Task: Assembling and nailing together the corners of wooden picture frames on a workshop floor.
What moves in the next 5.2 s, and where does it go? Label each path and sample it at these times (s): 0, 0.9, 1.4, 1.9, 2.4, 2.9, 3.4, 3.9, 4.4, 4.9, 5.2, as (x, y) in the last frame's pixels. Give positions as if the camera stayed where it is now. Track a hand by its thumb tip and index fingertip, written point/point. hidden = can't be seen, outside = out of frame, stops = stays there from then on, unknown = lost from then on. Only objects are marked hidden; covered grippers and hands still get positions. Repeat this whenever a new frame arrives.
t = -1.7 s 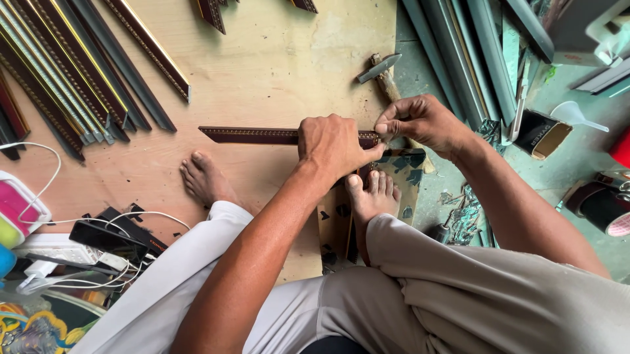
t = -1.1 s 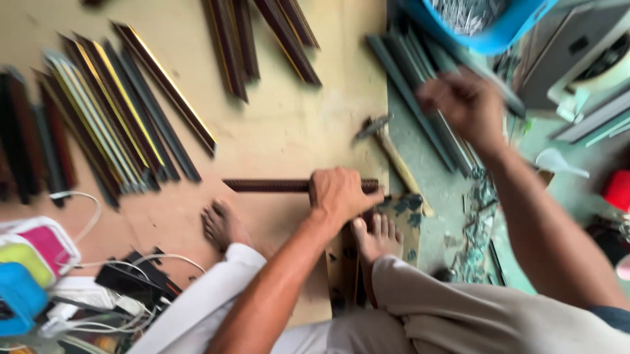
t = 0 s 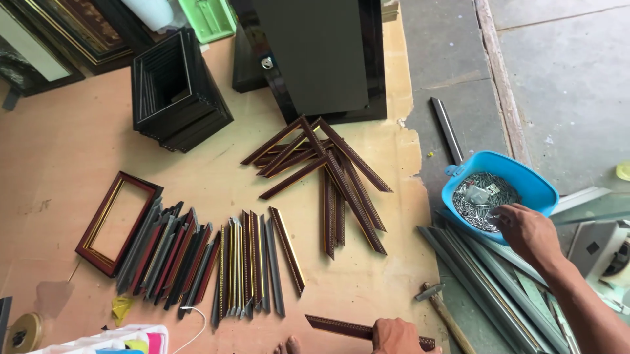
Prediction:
wooden-handled hammer: (444, 313) (444, 313) (444, 313) (444, 313) (444, 313) (446, 291) (437, 290) (432, 265) (442, 267) (447, 293) (437, 287)
brown frame moulding strip: (369, 333) (363, 333) (353, 321) (353, 324) (352, 323) (350, 327) (345, 334) (347, 347) (349, 351) (356, 349) (353, 335)
brown frame moulding strip: (399, 333) (399, 333) (399, 333) (399, 333) (399, 333) (399, 333) (399, 333) (399, 333) (399, 333) (399, 333) outside
left hand: (439, 351)/(404, 341) (440, 350)/(407, 342) (427, 339)/(399, 340) (430, 342)/(400, 342) (427, 338)/(398, 341) (423, 334)/(397, 341) (421, 333)/(399, 339) (427, 341)/(404, 346) (428, 346)/(408, 348) (425, 351)/outside (419, 337)/(409, 334)
right hand: (495, 220)/(491, 215) (438, 322)/(436, 318) (417, 309)/(423, 316) (412, 315)/(418, 320) (426, 295)/(419, 286) (465, 308)/(469, 317) (470, 311)/(461, 299) (461, 257)/(458, 252) (479, 311)/(466, 302) (480, 330)/(481, 320) (440, 345)/(444, 318)

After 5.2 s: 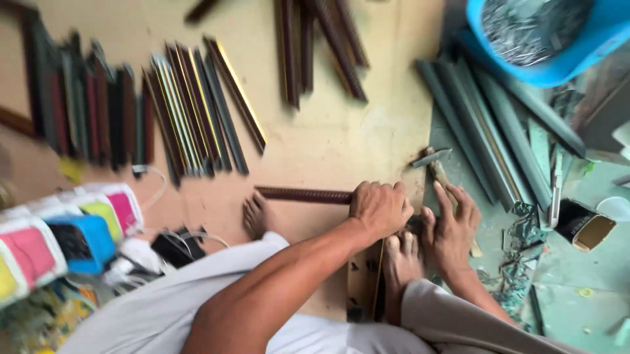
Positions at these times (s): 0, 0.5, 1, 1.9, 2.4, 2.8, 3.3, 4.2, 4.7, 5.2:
brown gold-edged moulding strip: (236, 93) (236, 93) (239, 105) (284, 90) (301, 127) (328, 167) (327, 170) (331, 177) (334, 174) (337, 176)
brown gold-edged moulding strip: hidden hidden hidden (549, 149) (402, 208) (397, 224) (391, 225) (392, 220) (399, 215) (392, 217)
left hand: (404, 198)/(394, 193) (255, 6)/outside (253, 121)/(240, 119) (250, 7)/(263, 12) (431, 117)/(420, 116) (405, 177)/(415, 165) (400, 180)/(404, 168) (398, 194)/(397, 184) (392, 208)/(386, 186) (412, 200)/(377, 192)
right hand: (425, 210)/(437, 185) (434, 210)/(447, 189) (458, 155)/(463, 149) (543, 122)/(565, 92) (420, 173)/(412, 171) (393, 216)/(400, 203) (395, 200)/(400, 197) (411, 181)/(406, 184) stops

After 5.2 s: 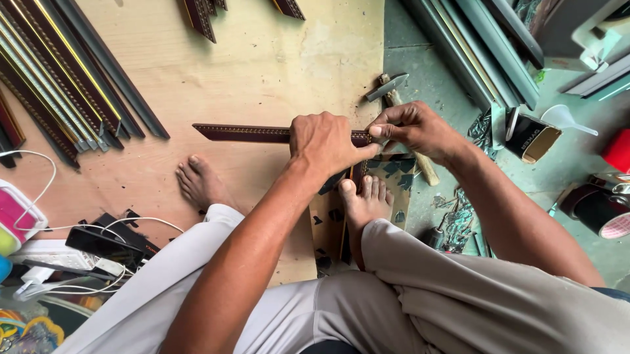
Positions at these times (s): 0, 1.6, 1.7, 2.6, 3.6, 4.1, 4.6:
left hand: (378, 155)/(335, 148) (375, 148)/(336, 154) (375, 148)/(336, 154) (380, 150)/(341, 148) (376, 142)/(341, 151) (379, 144)/(344, 147) (381, 148)/(347, 153)

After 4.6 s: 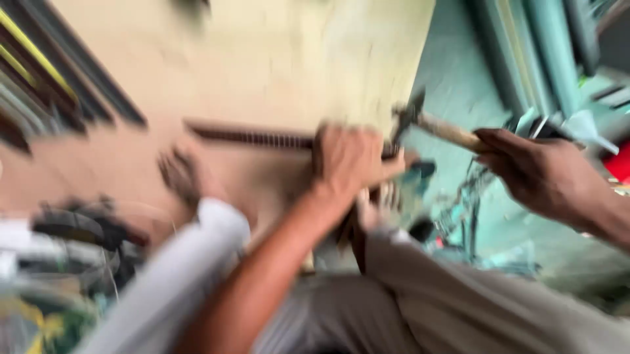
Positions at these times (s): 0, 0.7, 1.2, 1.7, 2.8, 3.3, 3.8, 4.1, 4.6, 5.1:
wooden-handled hammer: (445, 130) (457, 142) (481, 159) stops
brown gold-edged moulding strip: (292, 141) (298, 153) (288, 158) hidden hidden hidden hidden hidden hidden hidden
brown gold-edged moulding strip: (380, 211) (380, 211) (368, 248) hidden hidden hidden hidden hidden hidden hidden
brown moulding strip with grey back: (91, 65) (91, 65) (91, 65) hidden hidden (279, 108) (258, 111) (287, 134) (291, 156) (300, 158)
brown gold-edged moulding strip: hidden hidden hidden hidden outside (509, 197) (389, 235) (381, 226) (381, 218) (387, 214)
left hand: (411, 165)/(369, 161) (416, 171)/(370, 168) (395, 154)/(377, 145) outside unknown
right hand: (560, 147)/(536, 117) (495, 153)/(494, 126) (419, 188)/(442, 163) (469, 177)/(499, 161) outside (593, 137)/(582, 126) (418, 155)/(404, 148) (379, 186)/(378, 169) (395, 176)/(388, 155) (403, 154)/(395, 150)

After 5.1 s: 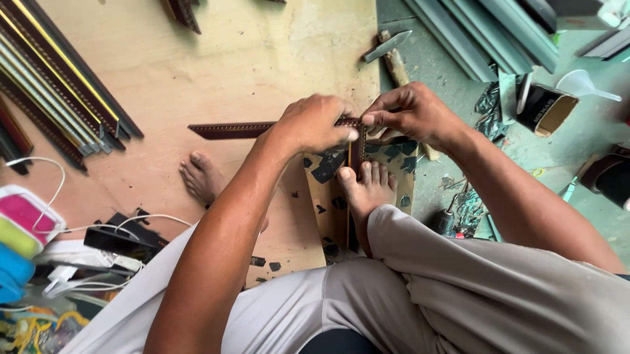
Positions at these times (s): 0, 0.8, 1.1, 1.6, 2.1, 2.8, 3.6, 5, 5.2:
wooden-handled hammer: (397, 70) (397, 70) (397, 70) (397, 70) (397, 70) (397, 70) (397, 70) (397, 70) (389, 51)
brown gold-edged moulding strip: (355, 169) (351, 167) (352, 169) (351, 167) (347, 169) (336, 165) stops
small steel nail: hidden hidden hidden hidden hidden hidden (370, 69) (357, 109) (357, 109)
left hand: (354, 139)/(350, 120) (368, 134)/(336, 134) (371, 136)/(335, 135) (370, 134)/(336, 136) (367, 140)/(335, 135) (370, 127)/(334, 138) (372, 128)/(334, 138) (370, 123)/(339, 136) (365, 124)/(339, 136)
right hand: (368, 119)/(363, 120) (368, 113)/(358, 121) (368, 115)/(361, 123) (367, 116)/(362, 125) (355, 133)/(352, 123) (343, 174)/(367, 166) (380, 77)/(367, 69) (401, 122)/(420, 98) (427, 97)/(435, 87)

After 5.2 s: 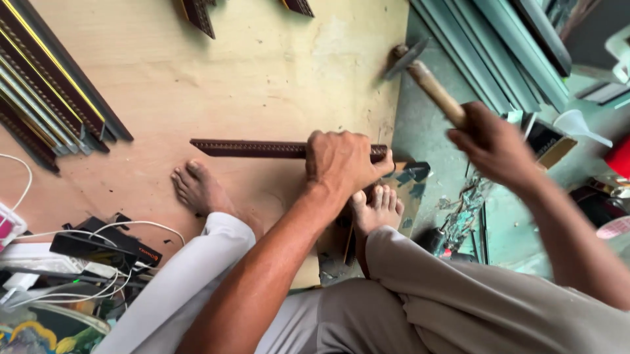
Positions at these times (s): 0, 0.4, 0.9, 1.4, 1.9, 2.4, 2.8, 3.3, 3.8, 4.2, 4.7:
wooden-handled hammer: (437, 94) (426, 104) (411, 116) (432, 103) (435, 169) (487, 277) stops
brown moulding strip with grey back: (289, 149) (285, 150) (290, 137) (285, 155) (294, 154) hidden hidden hidden hidden hidden hidden
brown gold-edged moulding strip: (354, 224) (354, 224) (354, 224) (354, 224) (362, 281) hidden hidden hidden hidden hidden hidden
brown moulding strip with grey back: (79, 74) (79, 74) (79, 74) (79, 74) (79, 74) (79, 74) (12, 46) (97, 68) outside hidden (404, 173)
brown gold-edged moulding strip: hidden hidden hidden hidden (459, 37) (459, 37) (459, 37) (472, 62) (446, 133) (385, 168) (358, 204)
left hand: (389, 155)/(358, 162) (398, 168)/(350, 170) (406, 156)/(361, 157) (394, 158)/(356, 168) (387, 158)/(367, 158) unknown
right hand: (452, 133)/(460, 123) (483, 132)/(467, 109) (481, 149)/(477, 126) (483, 140)/(477, 111) (433, 156)/(441, 136) (419, 183)/(431, 157) (469, 123)/(495, 95) (487, 159)/(501, 143) (483, 183)/(490, 166) (411, 205)/(506, 139) (383, 197)/(384, 183)

